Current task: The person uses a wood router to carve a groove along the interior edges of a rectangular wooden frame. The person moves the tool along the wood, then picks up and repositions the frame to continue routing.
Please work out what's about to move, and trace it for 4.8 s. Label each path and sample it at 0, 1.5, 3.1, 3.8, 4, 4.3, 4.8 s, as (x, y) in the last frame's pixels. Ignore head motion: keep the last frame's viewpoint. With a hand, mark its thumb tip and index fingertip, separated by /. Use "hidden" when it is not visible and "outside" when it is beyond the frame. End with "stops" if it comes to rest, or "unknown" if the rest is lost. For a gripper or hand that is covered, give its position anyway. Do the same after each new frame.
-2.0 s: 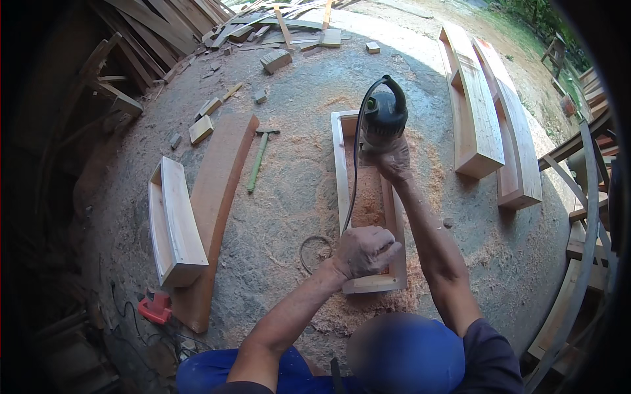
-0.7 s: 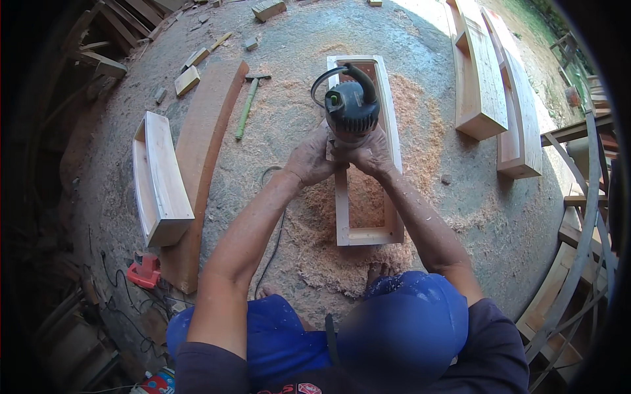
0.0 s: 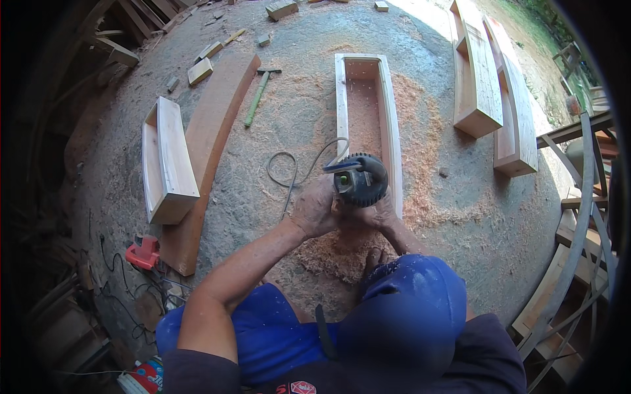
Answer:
corded handheld wood router: (360, 181) (372, 186) (383, 210) (381, 213) (387, 191) (381, 157) (376, 149)
left hand: (351, 210)/(352, 184) (373, 227)/(346, 186) (344, 237)/(329, 194) (334, 233)/(341, 210) (338, 235)/(339, 198) (340, 221)/(332, 188) (359, 205)/(347, 173)
right hand: (336, 202)/(345, 163) (350, 204)/(356, 177) (369, 204)/(352, 198) (355, 209)/(358, 188) (357, 202)/(364, 181) (345, 188)/(349, 169) (344, 180)/(349, 160)

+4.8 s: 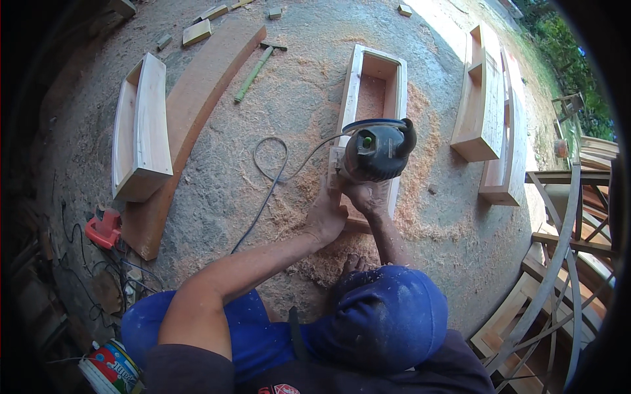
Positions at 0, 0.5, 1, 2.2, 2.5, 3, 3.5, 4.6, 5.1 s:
corded handheld wood router: (375, 154) (378, 124) (380, 98) (377, 48) (370, 90) (416, 197) (498, 259) hidden hidden
short rectangular wooden frame: (371, 136) (369, 136) (369, 137) (369, 136) (369, 135) (369, 135) (357, 127) (122, 71) (124, 120)
left hand: (344, 207)/(338, 172) (340, 207)/(330, 165) (341, 208)/(324, 168) (351, 201)/(325, 172) (317, 176)/(321, 169) (354, 119)/(348, 109) (390, 157)/(374, 136) (121, 36)/(127, 39) (122, 112)/(113, 88)
right hand: (334, 179)/(343, 159) (337, 152)/(347, 132) (342, 127)/(353, 106) (347, 75)/(363, 56) (339, 119)/(359, 93) (388, 194)/(407, 162) (470, 215)/(515, 219) unknown

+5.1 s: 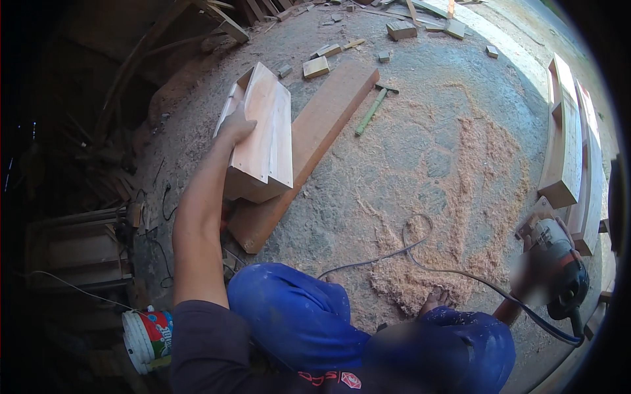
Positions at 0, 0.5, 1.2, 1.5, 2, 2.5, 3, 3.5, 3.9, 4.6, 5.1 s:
corded handheld wood router: hidden hidden hidden hidden (561, 301) (563, 314) (562, 294) (564, 303) (563, 297) (561, 284) (550, 246)
long wooden frame with divider: (562, 128) (562, 128) (562, 128) (562, 128) (562, 128) (556, 139) (524, 154) (514, 150) (507, 138) (499, 147) (479, 162)
left hand: (251, 126)/(243, 104) (261, 204)/(272, 201) (242, 196)/(253, 190) (362, 182)/(364, 186) (538, 186)/(527, 156) (537, 180)/(526, 146) (476, 209)/(471, 191) (477, 167)/(481, 181) (465, 158)/(463, 158) (474, 207)/(460, 171) (465, 253)/(465, 226)

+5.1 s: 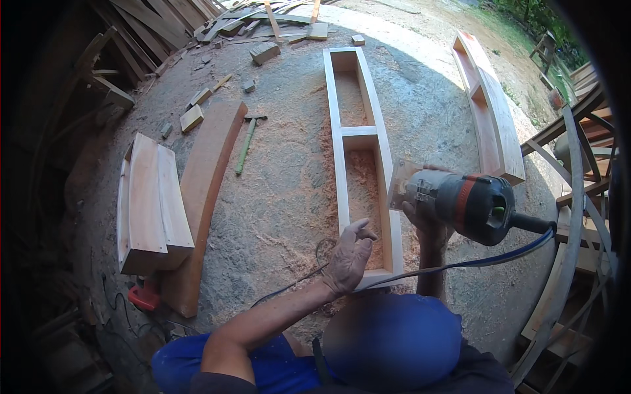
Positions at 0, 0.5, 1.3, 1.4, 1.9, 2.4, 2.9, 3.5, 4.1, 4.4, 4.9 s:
corded handheld wood router: (463, 203) (434, 136) (379, 115) (376, 115) (382, 112) (371, 109) (356, 108) (349, 122) (356, 173) (359, 168) (356, 141)
left hand: (372, 246)/(364, 220) (268, 169)/(244, 180) (366, 161)/(358, 128) (362, 154)/(359, 125) (363, 146)/(366, 125) (354, 149)/(357, 122) (358, 147)/(357, 123) (345, 172)/(339, 136) (352, 213)/(326, 177) (355, 230)/(342, 194) (355, 228)/(332, 195)
right hand: (399, 203)/(435, 167) (392, 157)/(405, 140) (354, 146)/(372, 115) (353, 146)/(372, 115) (358, 141)/(373, 115) (350, 138)/(362, 112) (339, 140)/(350, 113) (331, 159)/(343, 126) (331, 195)/(348, 155) (338, 195)/(351, 163) (335, 173)/(348, 139)

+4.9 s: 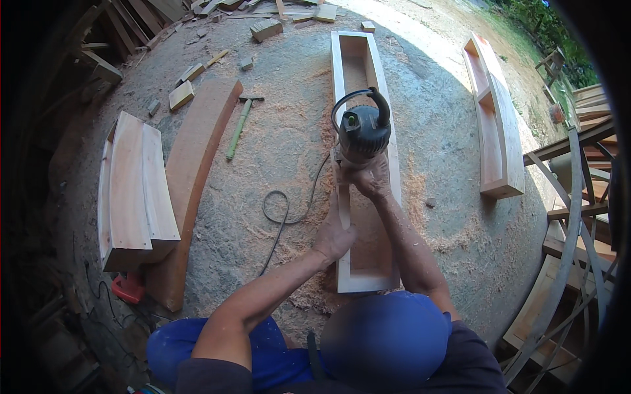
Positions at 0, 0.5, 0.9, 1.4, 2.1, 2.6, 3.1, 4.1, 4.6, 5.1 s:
corded handheld wood router: (363, 135) (359, 112) (352, 102) (350, 99) (356, 95) (377, 97) (391, 98) (399, 101) (390, 113) (361, 121)
long wooden frame with divider: (365, 146) (365, 148) (366, 145) (370, 145) (363, 144) (367, 146) (368, 147) (367, 146) (369, 127) (378, 134)
left hand: (354, 227)/(331, 189) (354, 228)/(332, 191) (352, 229)/(330, 192) (353, 229)/(335, 190) (355, 203)/(333, 176) (354, 203)/(332, 174) (353, 203)/(333, 174) (352, 205)/(332, 174) (363, 183)/(339, 152) (357, 173)/(355, 131)
right hand: (337, 167)/(355, 132) (337, 143)/(352, 117) (335, 133)/(352, 106) (334, 125)/(353, 101) (339, 126)/(358, 108) (351, 124)/(372, 107) (365, 124)/(382, 109) (371, 124)/(391, 108) (360, 139)/(379, 114) (342, 156)/(359, 124)

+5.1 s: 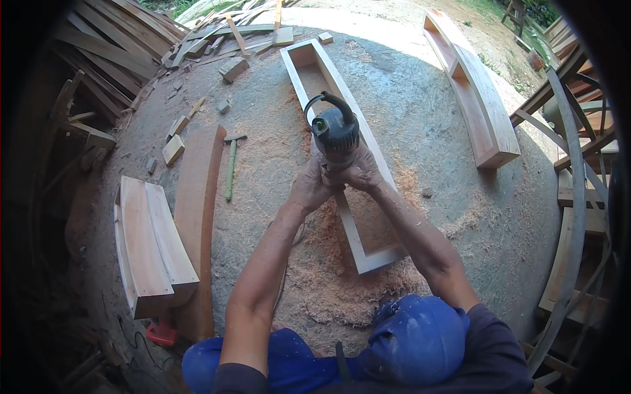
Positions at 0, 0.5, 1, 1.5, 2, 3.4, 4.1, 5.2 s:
corded handheld wood router: (335, 135) (339, 151) (354, 209) (354, 251) (364, 251) (359, 176) (352, 127) (401, 59)
long wooden frame with divider: (341, 138) (341, 138) (341, 138) (341, 138) (340, 158) (336, 154) (338, 154) (358, 174)
left hand: (345, 184)/(333, 145) (347, 201)/(338, 169) (359, 242)/(353, 215) (345, 275)/(332, 237) (340, 279)/(322, 252) (339, 268)/(323, 247) (342, 270)/(325, 248) (347, 233)/(319, 209)
right hand: (326, 173)/(335, 137) (328, 191)/(334, 152) (339, 236)/(347, 195) (337, 268)/(341, 238) (341, 271)/(344, 248) (333, 209)/(333, 190) (331, 166)/(337, 137) (378, 88)/(387, 51)

